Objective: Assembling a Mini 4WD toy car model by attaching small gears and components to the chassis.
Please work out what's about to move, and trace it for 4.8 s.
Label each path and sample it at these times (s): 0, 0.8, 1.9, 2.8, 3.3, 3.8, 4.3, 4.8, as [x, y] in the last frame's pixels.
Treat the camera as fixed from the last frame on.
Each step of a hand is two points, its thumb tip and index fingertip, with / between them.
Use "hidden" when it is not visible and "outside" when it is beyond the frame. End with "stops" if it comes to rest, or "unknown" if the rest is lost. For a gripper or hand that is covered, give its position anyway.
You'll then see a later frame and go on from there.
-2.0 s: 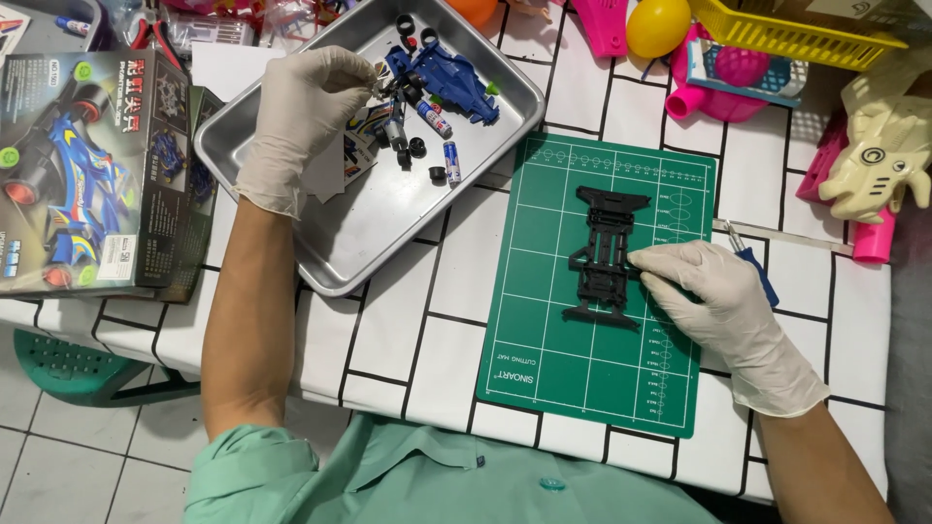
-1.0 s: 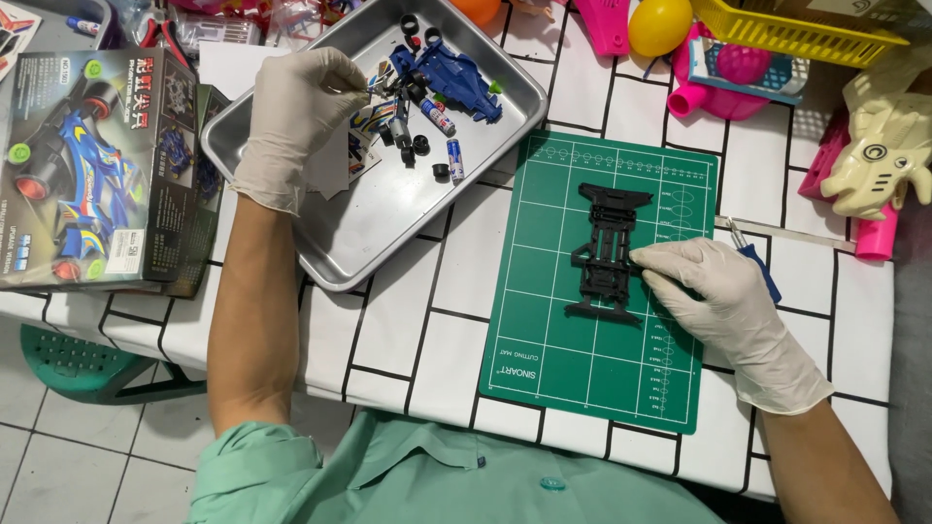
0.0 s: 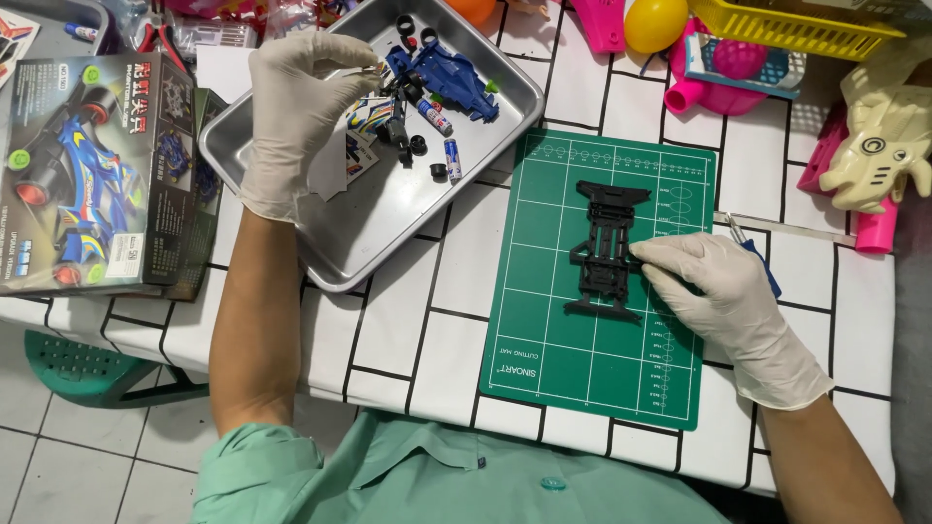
small metal contact clip: [371, 70] [595, 204] [615, 206] [610, 208] hidden hidden hidden hidden
left hand: [384, 79]/[375, 59] [584, 208]/[586, 199] [598, 216]/[623, 178] [602, 224]/[610, 198] [607, 231]/[610, 206] [607, 231]/[616, 214] stops
right hand: [646, 262]/[638, 251] [638, 224]/[644, 198] [636, 207]/[627, 205] [636, 200]/[617, 203] [633, 207]/[619, 212] [635, 214]/[618, 208] [624, 213]/[624, 194] [628, 212]/[627, 191]

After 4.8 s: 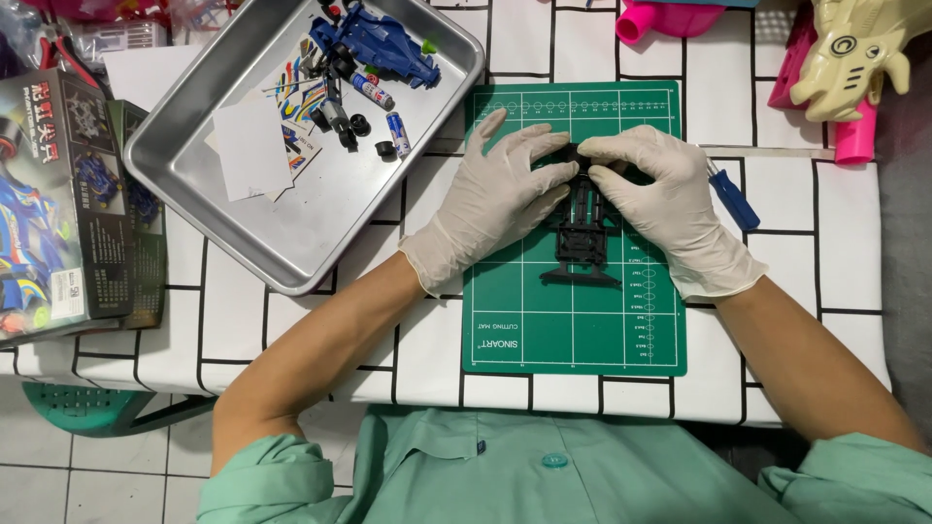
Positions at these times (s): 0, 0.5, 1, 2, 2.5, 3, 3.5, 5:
small metal terminal plate: hidden hidden hidden hidden hidden hidden [314, 65] [604, 170]
left hand: [568, 185]/[579, 168] [558, 168]/[571, 135] outside [300, 89]/[307, 62] [275, 51]/[297, 41] [275, 45]/[298, 30] [297, 86]/[328, 55] [596, 182]/[609, 141]
right hand: [586, 163]/[581, 141] [593, 160]/[582, 143] [608, 154]/[596, 142] [603, 159]/[593, 148] [601, 162]/[591, 156] [601, 163]/[592, 156] [602, 163]/[592, 156] [609, 191]/[616, 166]

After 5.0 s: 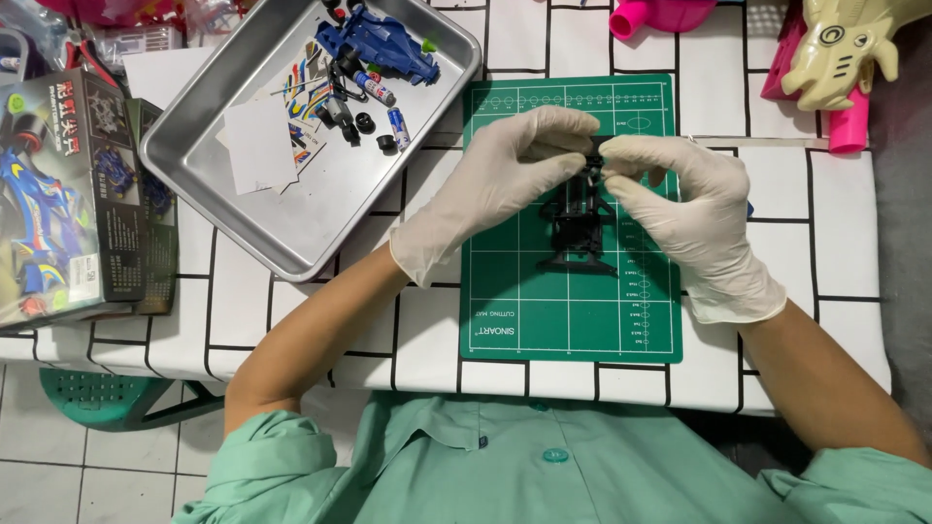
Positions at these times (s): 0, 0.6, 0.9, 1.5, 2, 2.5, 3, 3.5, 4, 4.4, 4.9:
small metal terminal plate: [594, 157] [585, 204] [583, 205] [580, 213] [584, 216] hidden hidden hidden [577, 228] [577, 227] hidden
left hand: [586, 169]/[599, 129] [563, 283]/[581, 178] [566, 280]/[579, 174] [569, 277]/[574, 200] [573, 277]/[572, 216] [581, 273]/[568, 198] [574, 276]/[568, 197] [572, 276]/[571, 200] [572, 274]/[571, 199] [575, 274]/[571, 198] [582, 274]/[562, 193]
right hand: [601, 178]/[606, 153] [585, 220]/[569, 178] [590, 217]/[576, 182] [593, 208]/[573, 185] [601, 211]/[579, 176] [581, 217]/[562, 173] [589, 223]/[562, 170] [587, 216]/[565, 154] [600, 211]/[573, 151] [603, 209]/[575, 151] [595, 231]/[555, 170]

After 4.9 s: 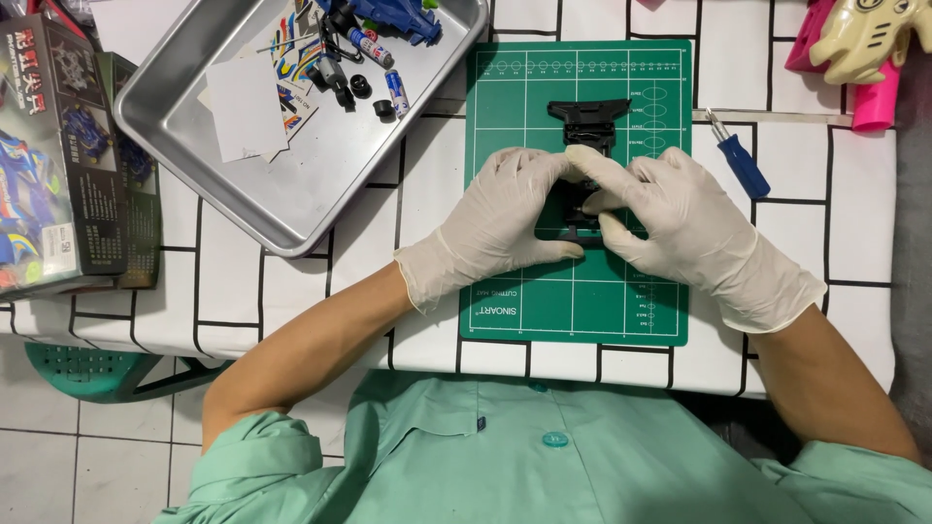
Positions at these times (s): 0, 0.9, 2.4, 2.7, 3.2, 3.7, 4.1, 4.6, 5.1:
left hand: [593, 254]/[576, 168] [585, 254]/[575, 176] [328, 26]/[326, 4] [320, 31]/[324, 21] [302, 31]/[319, 11] [296, 39]/[312, 26] [249, 27]/[277, 10] [253, 22]/outside [334, 16]/outside
right hand: [610, 209]/[571, 142] [609, 207]/[572, 139] [671, 152]/[640, 134] [667, 149]/[638, 135] [667, 144]/[637, 133] [667, 146]/[638, 136] stops

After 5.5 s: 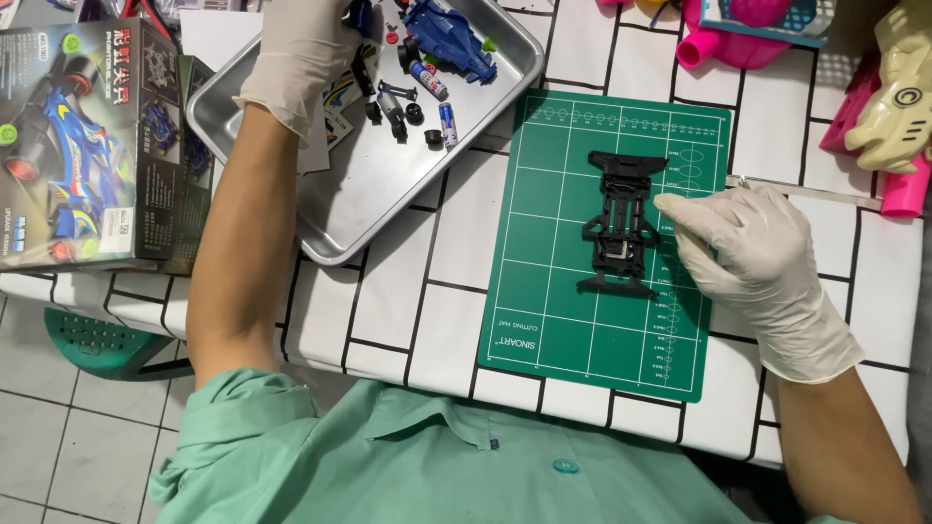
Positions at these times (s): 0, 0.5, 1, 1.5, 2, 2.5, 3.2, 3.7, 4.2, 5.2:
left hand: [364, 9]/[356, 9] [375, 29]/[399, 33] [401, 22]/[405, 5] [584, 210]/[616, 156] [620, 257]/[645, 200] [630, 236]/[650, 199] [625, 245]/[629, 239] [595, 277]/[618, 190] [586, 299]/[612, 189] [595, 301]/[612, 175]
right hand: [698, 210]/[667, 199] [696, 208]/[667, 197] [692, 212]/[667, 201] [643, 233]/[645, 220] [628, 239]/[627, 229] [635, 232]/[641, 217] [631, 233]/[646, 198] [632, 237]/[633, 183] [626, 242]/[611, 185] [624, 230]/[616, 167]

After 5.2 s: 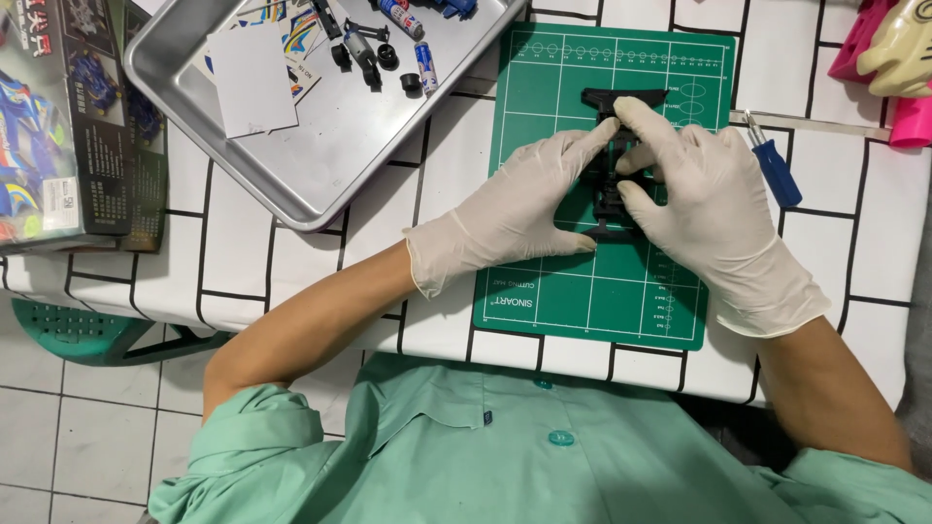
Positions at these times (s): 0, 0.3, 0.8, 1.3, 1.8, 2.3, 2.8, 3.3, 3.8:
left hand: [596, 256]/[614, 117] [596, 255]/[616, 116] [595, 255]/[613, 113] [596, 253]/[613, 114] [598, 261]/[614, 110] outside [299, 8]/outside [312, 35]/outside [315, 36]/[334, 18]
right hand: [627, 177]/[620, 105] [621, 180]/[613, 106] [633, 169]/[621, 102] [666, 164]/[651, 95] [669, 164]/[654, 101] [708, 140]/[708, 93] [705, 138]/[699, 100] stops

